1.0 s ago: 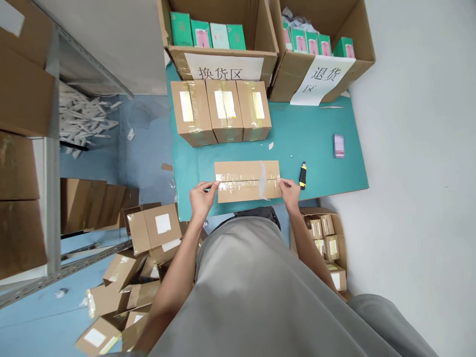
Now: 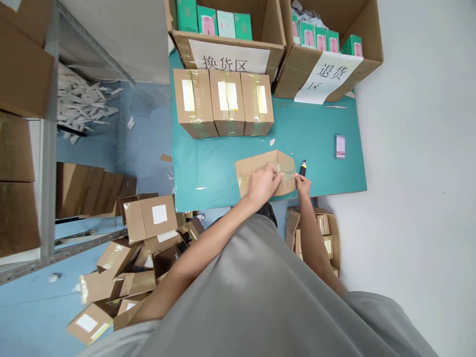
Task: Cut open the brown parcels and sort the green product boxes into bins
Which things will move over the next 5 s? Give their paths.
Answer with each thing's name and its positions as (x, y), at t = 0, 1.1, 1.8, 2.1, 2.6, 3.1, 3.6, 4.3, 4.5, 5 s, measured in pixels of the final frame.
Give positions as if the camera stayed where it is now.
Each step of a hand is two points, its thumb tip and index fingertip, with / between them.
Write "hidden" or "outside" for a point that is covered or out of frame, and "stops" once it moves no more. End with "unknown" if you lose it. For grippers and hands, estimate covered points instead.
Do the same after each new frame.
brown taped cardboard parcel: (266, 174) (246, 177) (221, 180) (217, 180) (233, 177) (247, 172) (249, 181) (251, 175) (254, 170) (252, 165)
left hand: (280, 173)/(275, 173) (219, 177)/(217, 180) unknown
right hand: (295, 170)/(292, 176) (276, 175)/(276, 178) (197, 186)/(191, 188) (188, 188)/(183, 189) (260, 173)/(260, 176) (277, 172)/(277, 176) (275, 199)/(275, 200) (283, 175)/(281, 177) (282, 168)/(280, 171) (265, 127)/(276, 123)

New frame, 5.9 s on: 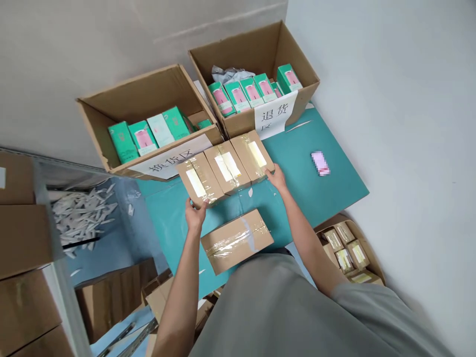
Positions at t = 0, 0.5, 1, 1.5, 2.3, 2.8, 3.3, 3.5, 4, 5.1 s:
brown taped cardboard parcel: (237, 241) (237, 241) (240, 239) (254, 246) (253, 250) (253, 249) (253, 251) (252, 252) (234, 259) (251, 257)
black and yellow utility knife: (295, 208) (294, 207) (273, 221) (293, 231) (242, 262) (246, 255) (297, 226) (310, 220) (277, 254) hidden
left hand: (207, 200)/(193, 196) (209, 227)/(191, 227) (221, 252)/(211, 235) (244, 270)/(223, 246) (240, 272)/(233, 248) (240, 271)/(233, 248) (238, 272)/(232, 248) (235, 273)/(229, 250) (208, 284)/(203, 264) (230, 256)/(225, 245)
right hand: (263, 169)/(268, 165) (290, 211)/(295, 204) (271, 219)/(271, 217) (288, 230)/(289, 225) (242, 267)/(247, 255) (244, 259)/(249, 248) (293, 230)/(297, 224) (303, 222)/(309, 219) (264, 250)/(274, 251) unknown

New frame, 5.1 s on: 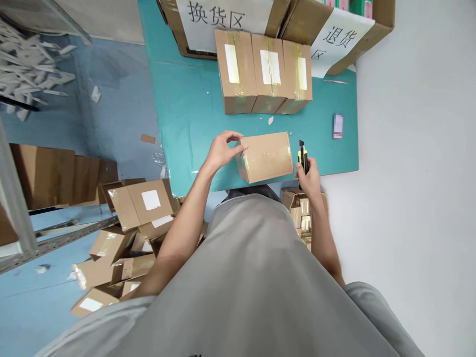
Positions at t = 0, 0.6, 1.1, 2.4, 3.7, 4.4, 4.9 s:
black and yellow utility knife: hidden (255, 167) (252, 168) (292, 165) (294, 158) stops
left hand: (247, 147)/(244, 138) (248, 147)/(242, 140) (246, 147)/(243, 140) (247, 147)/(243, 137) (287, 153)/(282, 149) (288, 153)/(285, 148) (288, 153)/(288, 147)

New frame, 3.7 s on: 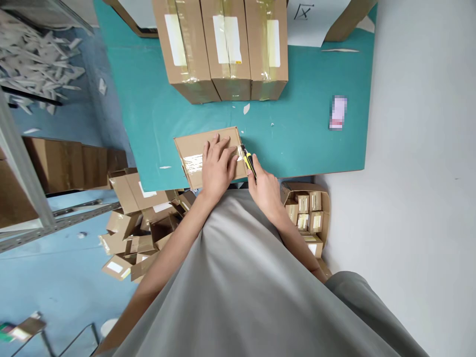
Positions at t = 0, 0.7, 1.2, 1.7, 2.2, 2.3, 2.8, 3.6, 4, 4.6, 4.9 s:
brown taped cardboard parcel: (211, 158) (209, 158) (207, 158) (211, 158) (209, 157) (209, 157) (208, 157) (194, 157) (184, 164) (236, 159) (240, 158)
black and yellow utility knife: (248, 162) (247, 167) (245, 167) (251, 175) (249, 172) (246, 164) (246, 161) (262, 160) (239, 155) (275, 151) (273, 154)
left hand: (237, 156)/(236, 149) (235, 156)/(239, 148) (234, 156)/(241, 147) (234, 156)/(242, 149) (236, 156)/(240, 147) (236, 156)/(240, 147) (236, 156)/(240, 147) (216, 162)/(218, 150) (154, 174)/(158, 161) (202, 168)/(205, 161) (212, 167)/(208, 153)
right hand: (252, 172)/(253, 154) (247, 182)/(252, 159) (244, 178)/(249, 156) (249, 190)/(255, 170) (247, 189)/(252, 163) (246, 183)/(251, 156) (247, 174)/(252, 150) (256, 169)/(259, 164) (234, 147)/(238, 156) (271, 153)/(272, 157) (268, 158)/(270, 151)

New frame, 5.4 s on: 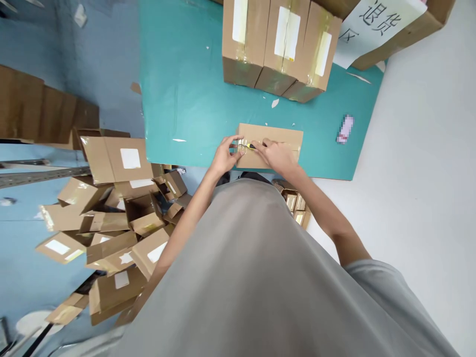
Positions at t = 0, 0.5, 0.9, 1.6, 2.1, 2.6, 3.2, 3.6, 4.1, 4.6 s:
brown taped cardboard parcel: (269, 148) (269, 147) (268, 146) (258, 148) (247, 146) (268, 146) stops
black and yellow utility knife: (251, 147) (251, 145) (254, 145) (316, 151) (289, 155) (303, 145) (266, 161) (250, 154) (245, 147) (259, 166)
left hand: (242, 153)/(242, 138) (243, 153)/(242, 137) (242, 153)/(240, 137) (231, 150)/(226, 136) (207, 148)/(204, 137) (241, 148)/(237, 138) (253, 130)/(253, 119) (252, 131)/(252, 119) (251, 132)/(251, 121) (251, 128)/(248, 116)
right hand: (258, 150)/(253, 144) (256, 148)/(253, 143) (262, 147)/(255, 145) (319, 153)/(312, 151) (281, 149)/(284, 160) (294, 146)/(297, 158) (261, 166)/(268, 153) (248, 161)/(254, 147) (246, 164)/(250, 147) (261, 178)/(265, 161)

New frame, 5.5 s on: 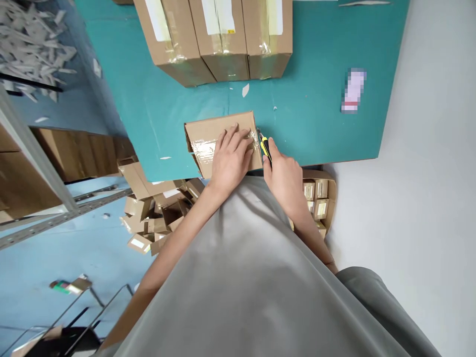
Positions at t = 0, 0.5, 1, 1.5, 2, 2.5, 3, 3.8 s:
black and yellow utility knife: (266, 148) (267, 146) (260, 147) (258, 161) (261, 172) (263, 161) (289, 128) (284, 116)
left hand: (257, 150)/(258, 139) (256, 148)/(257, 138) (252, 152)/(256, 140) (250, 157)/(258, 148) (250, 157)/(257, 146) (251, 154)/(255, 144) (249, 151)/(252, 141) (254, 152)/(254, 140)
right hand: (262, 157)/(269, 136) (266, 156)/(270, 133) (260, 161)/(266, 138) (258, 176)/(267, 157) (258, 185)/(270, 163) (263, 175)/(271, 156) (287, 139)/(296, 124) (266, 134)/(250, 111)

